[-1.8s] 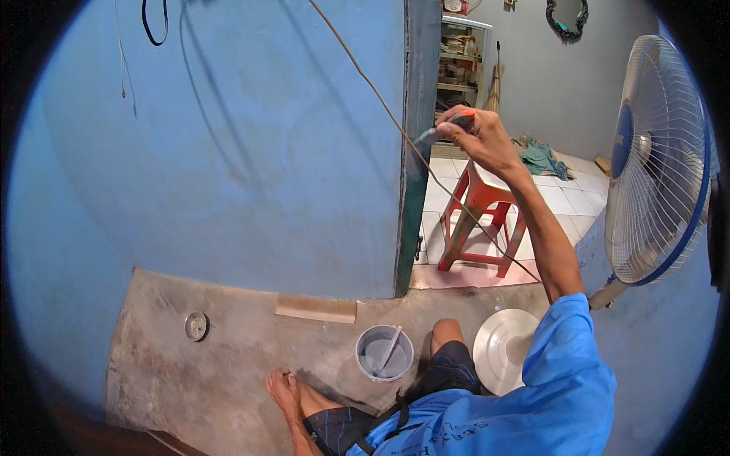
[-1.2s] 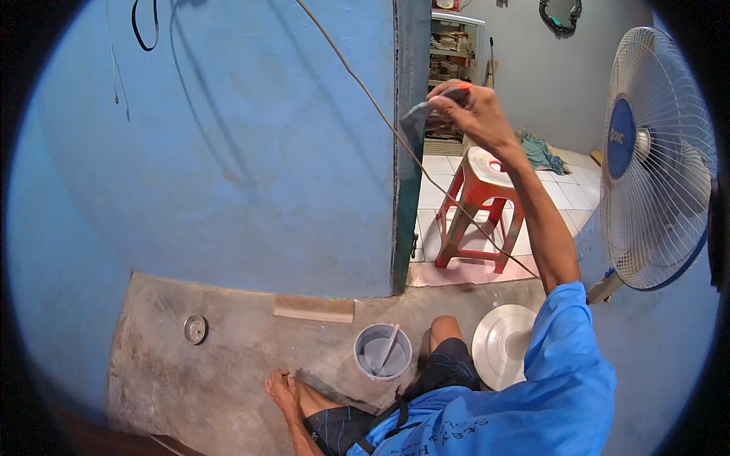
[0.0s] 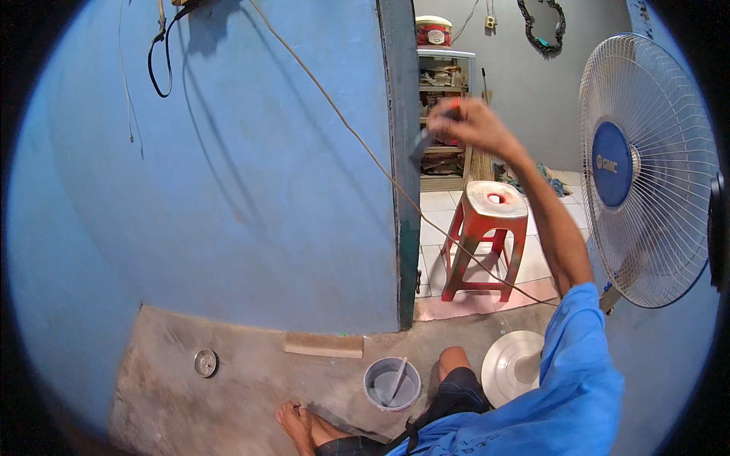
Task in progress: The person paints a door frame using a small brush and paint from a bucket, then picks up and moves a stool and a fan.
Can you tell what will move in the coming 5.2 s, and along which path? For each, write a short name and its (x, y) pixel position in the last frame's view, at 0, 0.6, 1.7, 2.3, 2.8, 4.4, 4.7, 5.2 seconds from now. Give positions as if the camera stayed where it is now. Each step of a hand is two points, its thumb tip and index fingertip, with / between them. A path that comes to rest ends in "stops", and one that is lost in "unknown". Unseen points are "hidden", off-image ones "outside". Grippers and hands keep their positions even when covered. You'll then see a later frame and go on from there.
small paintbrush with orange-tipped handle: (433, 129) (415, 109) (425, 52) (473, 312) (430, 294) (414, 265) (419, 237) (420, 240)
left hand: (304, 408)/(297, 406) (307, 407)/(300, 406) (306, 405)/(298, 402) (317, 409)/(311, 403) (431, 405)/(439, 389) (435, 453)/(441, 445) stops
right hand: (431, 123)/(433, 124) (423, 123)/(420, 114) (439, 64)/(428, 52) (480, 318)/(474, 308) (435, 301)/(434, 293) (414, 268)/(415, 262) (417, 245)/(421, 237) (418, 246)/(420, 237)

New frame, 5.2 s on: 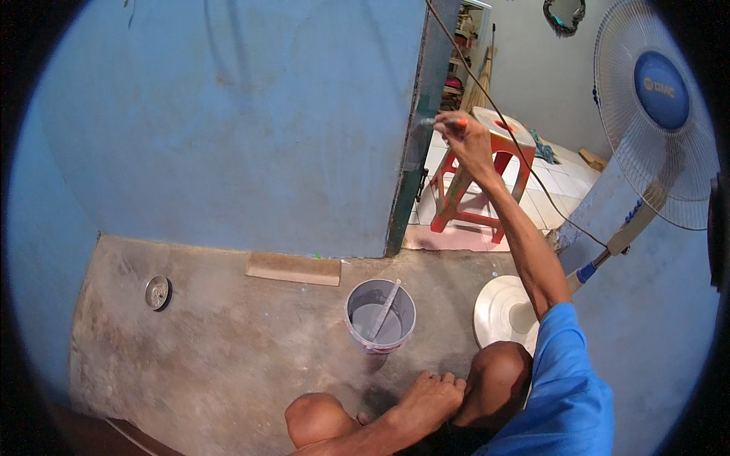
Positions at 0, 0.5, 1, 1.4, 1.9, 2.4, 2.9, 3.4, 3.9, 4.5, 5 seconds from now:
small paintbrush with orange-tipped handle: (440, 122) (459, 101) (436, 166) (440, 162) (448, 121) (467, 136) (433, 187) (430, 153) (445, 120) (410, 281) (403, 303)
left hand: (441, 404)/(450, 390) (439, 403)/(448, 389) (441, 399)/(446, 389) (442, 399)/(446, 388) (438, 399)/(445, 387) (440, 399)/(441, 387) (438, 398)/(439, 386) (442, 399)/(446, 386) (443, 398)/(443, 389) (447, 425)/(452, 408) (338, 308)/(332, 308)
right hand: (437, 128)/(439, 120) (454, 111)/(458, 96) (440, 170)/(439, 164) (440, 167)/(439, 160) (449, 127)/(450, 118) (464, 148)/(468, 129) (438, 203)/(436, 176) (432, 176)/(432, 152) (444, 146)/(446, 120) (415, 276)/(417, 273) (413, 306)/(409, 297)

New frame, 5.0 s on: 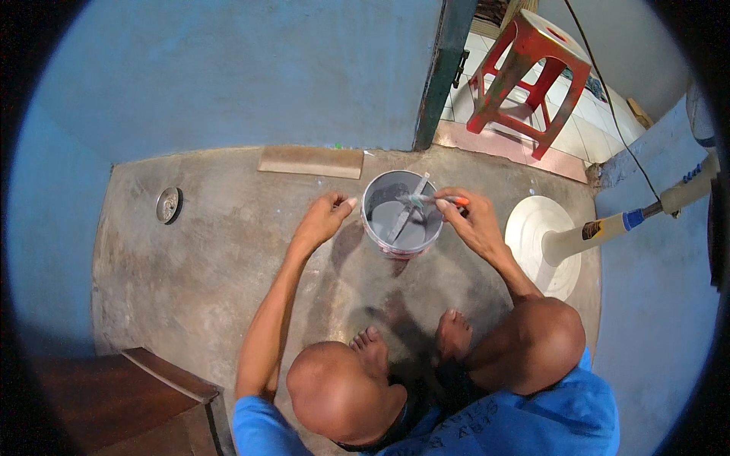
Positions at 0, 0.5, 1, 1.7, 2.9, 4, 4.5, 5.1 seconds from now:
small paintbrush with orange-tipped handle: (433, 201) (412, 212) (428, 241) (398, 237) (441, 221) (449, 126) (446, 150) (451, 142)
plastic bucket of gray paint with stirring stick: (401, 213) (402, 214) (415, 236) (423, 242) (399, 226) (330, 252) stops
left hand: (356, 200)/(349, 201) (365, 206)/(357, 203) (379, 237)/(371, 230) (386, 247)/(380, 227) (359, 235)/(353, 226) (298, 313)/(305, 314) (384, 350)/(388, 338) (390, 345)/(388, 337)
right hand: (444, 205)/(440, 194) (425, 225)/(412, 213) (435, 253)/(431, 242) (400, 237)/(403, 229) (482, 230)/(464, 226) (450, 129)/(451, 125) (446, 154)/(447, 147) (452, 147)/(451, 137)

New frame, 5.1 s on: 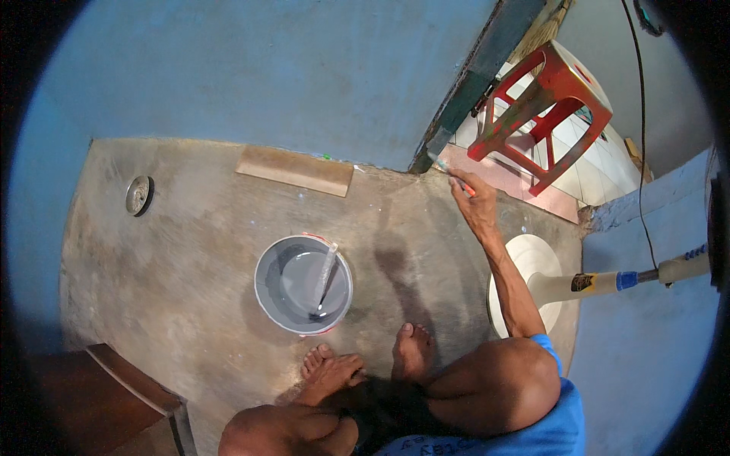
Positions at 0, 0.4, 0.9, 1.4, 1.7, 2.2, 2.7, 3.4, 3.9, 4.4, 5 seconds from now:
small paintbrush with orange-tipped handle: (453, 174) (445, 160) (458, 143) (479, 116) (510, 88) (438, 179) (427, 185) (425, 186) (428, 185) (431, 186) (436, 178)
right hand: (452, 181)/(453, 169) (447, 166)/(446, 156) (457, 150)/(459, 138) (478, 125)/(480, 111) (505, 101)/(509, 85) (442, 188)/(440, 177) (428, 190)/(427, 179) (424, 193)/(425, 182) (428, 191)/(430, 179) (431, 190)/(432, 182) (436, 185)/(436, 176)

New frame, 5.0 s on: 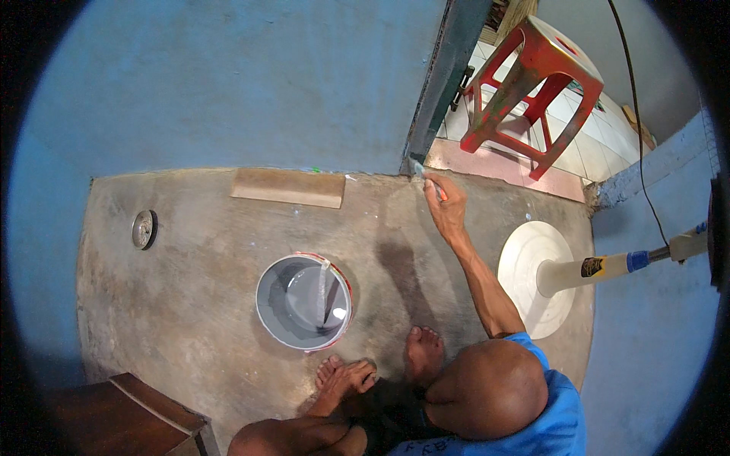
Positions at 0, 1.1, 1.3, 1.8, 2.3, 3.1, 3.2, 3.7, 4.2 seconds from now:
small paintbrush with orange-tipped handle: (427, 178) (428, 191) (431, 178) (425, 189) (445, 155) (456, 122) (462, 111) (481, 109) (456, 145)
right hand: (428, 185)/(427, 176) (429, 203)/(428, 191) (432, 189)/(432, 177) (426, 195)/(423, 185) (444, 162)/(444, 150) (458, 128)/(457, 116) (465, 117)/(463, 105) (483, 120)/(479, 104) (456, 145)/(453, 140)

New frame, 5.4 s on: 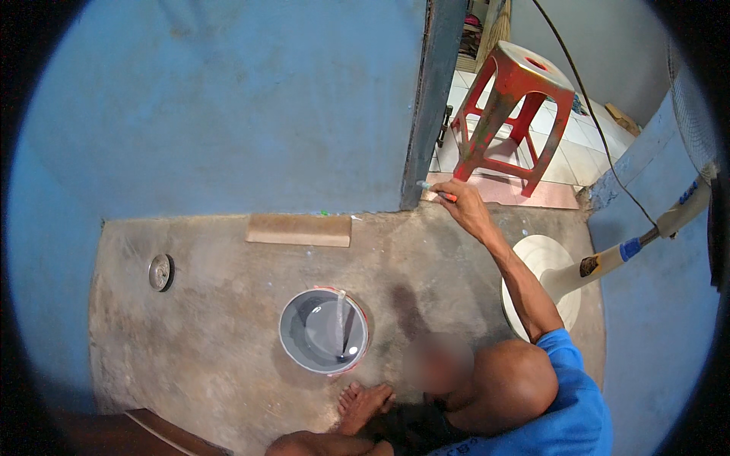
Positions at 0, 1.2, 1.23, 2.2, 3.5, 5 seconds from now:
small paintbrush with orange-tipped handle: (437, 190) (446, 168) (447, 166) (434, 189) (420, 206) (431, 217)
right hand: (438, 196)/(434, 186) (448, 179)/(442, 166) (448, 176)/(443, 163) (435, 194)/(434, 186) (423, 212)/(417, 202) (430, 224)/(424, 211)

